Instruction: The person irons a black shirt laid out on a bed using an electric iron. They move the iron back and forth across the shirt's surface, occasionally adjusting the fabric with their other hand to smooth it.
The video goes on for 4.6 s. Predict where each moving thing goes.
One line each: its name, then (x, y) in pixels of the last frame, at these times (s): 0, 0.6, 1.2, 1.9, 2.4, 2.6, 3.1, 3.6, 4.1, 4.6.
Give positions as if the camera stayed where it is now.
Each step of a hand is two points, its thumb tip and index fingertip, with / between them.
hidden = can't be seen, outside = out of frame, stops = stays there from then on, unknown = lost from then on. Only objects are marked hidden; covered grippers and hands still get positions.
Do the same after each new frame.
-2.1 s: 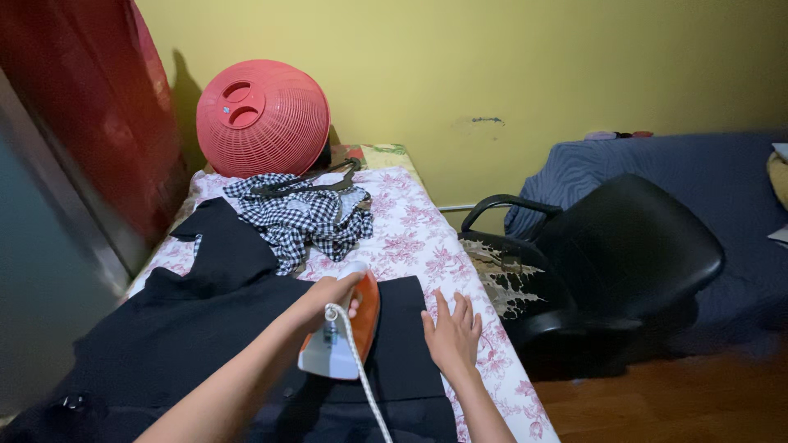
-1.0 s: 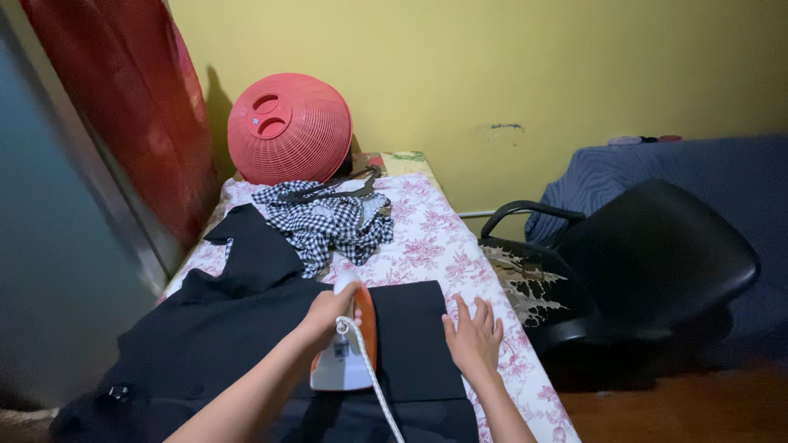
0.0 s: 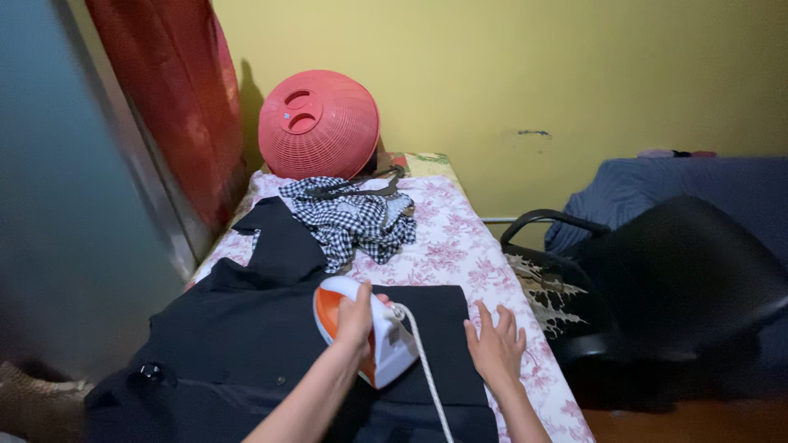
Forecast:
orange and white electric iron: (366, 333) (383, 338) (386, 339) (379, 359) (408, 346) (422, 331) (397, 374) (412, 351) (425, 348) (391, 378)
left hand: (366, 283)/(374, 292) (384, 288)/(391, 295) (387, 283)/(399, 300) (401, 302)/(401, 330) (436, 293)/(428, 325) (446, 274)/(442, 301) (428, 318)/(417, 352) (436, 295)/(433, 326) (450, 292)/(446, 321) (417, 321)/(409, 358)

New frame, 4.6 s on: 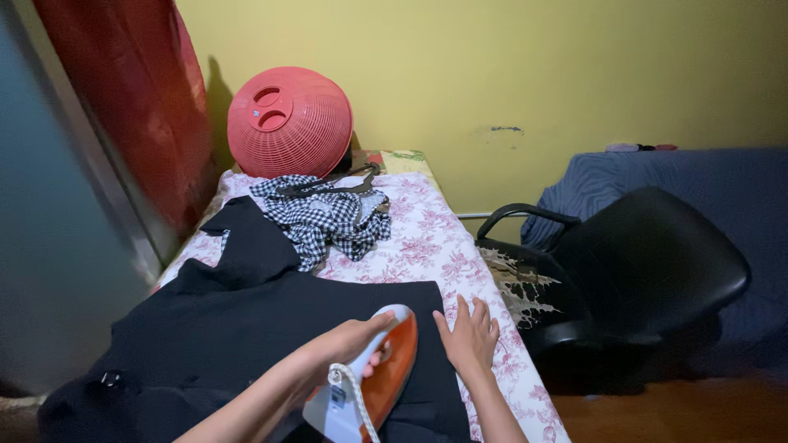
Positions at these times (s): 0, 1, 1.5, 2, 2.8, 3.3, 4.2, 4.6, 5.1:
orange and white electric iron: (366, 375) (349, 376) (374, 347) (385, 342) (386, 340) (377, 355) (354, 333) (361, 373) (394, 343)
left hand: (390, 317)/(384, 355) (374, 324)/(363, 360) (402, 293)/(395, 323) (413, 288)/(405, 321) (414, 285)/(406, 316) (403, 295)/(397, 328) (370, 271)/(371, 298) (385, 312)/(380, 341) (418, 285)/(413, 314)

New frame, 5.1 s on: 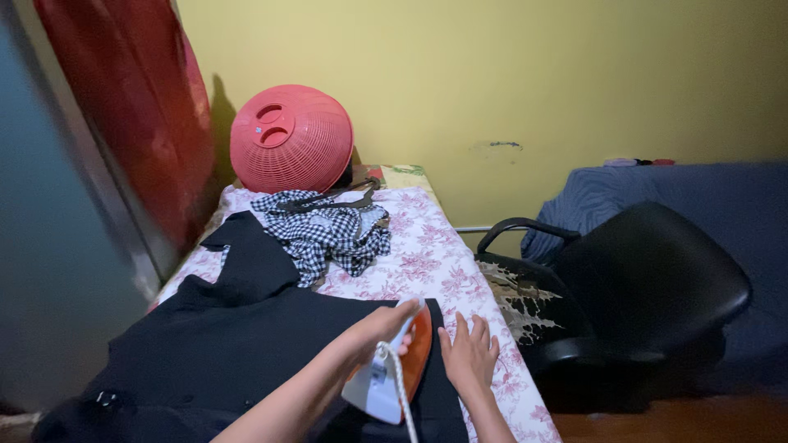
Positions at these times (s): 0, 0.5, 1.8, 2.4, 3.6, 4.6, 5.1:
orange and white electric iron: (393, 363) (396, 369) (419, 370) (388, 378) (234, 351) (261, 349) (226, 336)
left hand: (417, 304)/(413, 333) (420, 310)/(416, 341) (343, 343)/(347, 341) (195, 351)/(182, 338) (152, 344)/(145, 327) stops
right hand: (442, 332)/(461, 314) (443, 333)/(462, 316) (402, 342)/(413, 298) (353, 336)/(385, 324) (200, 330)/(240, 312) (228, 319)/(274, 310) (191, 303)/(238, 295)

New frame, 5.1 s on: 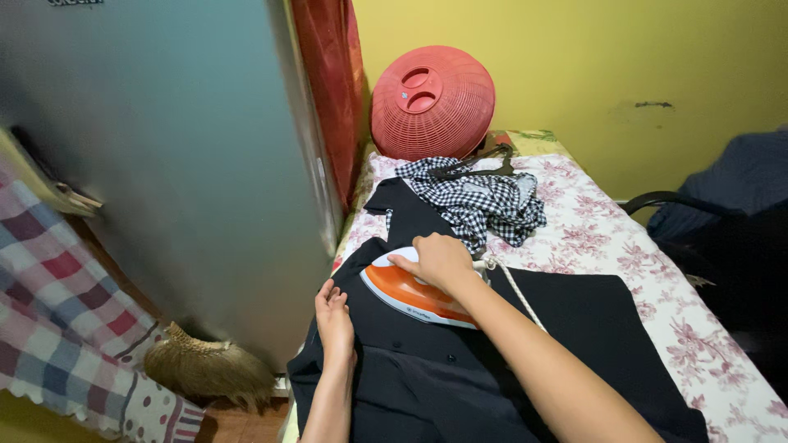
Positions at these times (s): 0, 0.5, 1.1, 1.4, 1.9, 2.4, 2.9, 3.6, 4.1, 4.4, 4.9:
orange and white electric iron: (420, 292) (426, 299) (499, 313) (548, 324) (521, 306) (572, 351) (569, 338) (759, 358) stops
black shirt: (449, 351) (449, 351) (449, 351) (449, 351) (449, 351) (449, 351) (449, 351) (449, 351) (485, 340) (496, 294) (500, 332)
left hand: (340, 295)/(331, 280) (340, 296)/(332, 281) (339, 299)/(332, 284) (337, 300)/(330, 283) (334, 299)/(327, 283) (339, 292)/(329, 276) (358, 300)/(347, 286) (402, 296)/(393, 277) (404, 272)/(395, 270) (421, 209)/(403, 184) (415, 318)/(411, 299)
right hand: (391, 260)/(423, 255) (395, 272)/(428, 269) (464, 276)/(497, 275) (510, 279)/(549, 282) (487, 267)/(516, 263) (538, 315)/(569, 308) (532, 284)/(570, 288) (673, 302)/(708, 286) (596, 282)/(600, 281) (606, 213)/(626, 197) (594, 406)/(598, 381)

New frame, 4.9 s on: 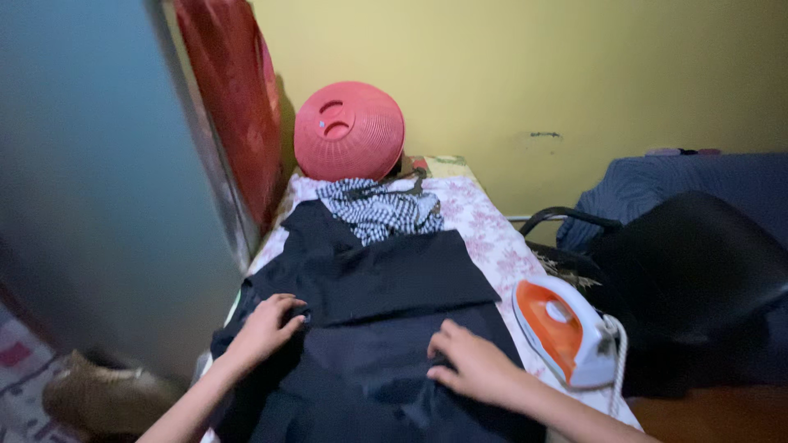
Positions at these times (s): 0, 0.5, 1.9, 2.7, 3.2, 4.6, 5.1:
black shirt: (376, 326) (369, 359) (371, 325) (370, 318) (369, 331) (381, 326) (381, 326)
left hand: (301, 319)/(301, 303) (285, 378)/(294, 351) (267, 351)/(261, 334) (276, 294)/(264, 272) (300, 362)/(278, 328) (279, 313)/(267, 307) (291, 300)/(269, 305)
right hand: (433, 376)/(438, 355) outside (488, 345)/(495, 333) (483, 259)/(488, 242) (485, 406)/(488, 387) (488, 283)/(503, 279) (486, 286)/(497, 287)

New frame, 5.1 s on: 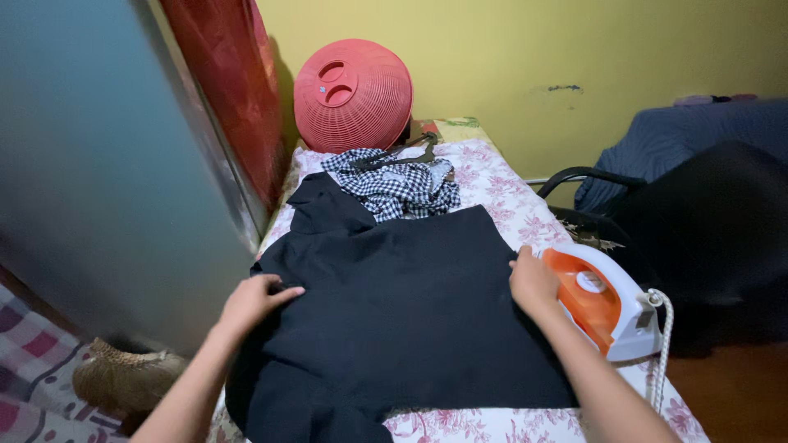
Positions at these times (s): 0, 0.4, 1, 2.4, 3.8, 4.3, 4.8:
orange and white electric iron: (601, 302) (601, 302) (601, 302) (601, 302) (463, 321) (464, 357) (370, 343)
black shirt: (400, 314) (387, 318) (378, 315) stops
left hand: (300, 289)/(277, 294) (297, 290)/(274, 270) (305, 324)/(273, 300) (331, 308)/(309, 282) (315, 322)/(289, 296) (312, 322)/(291, 297) (298, 320)/(287, 294)
right hand: (513, 261)/(524, 260) (500, 278)/(510, 259) (468, 317)/(499, 273) (509, 258)/(533, 223) (435, 277)/(454, 261) (439, 341)/(465, 317) (338, 325)/(370, 304)

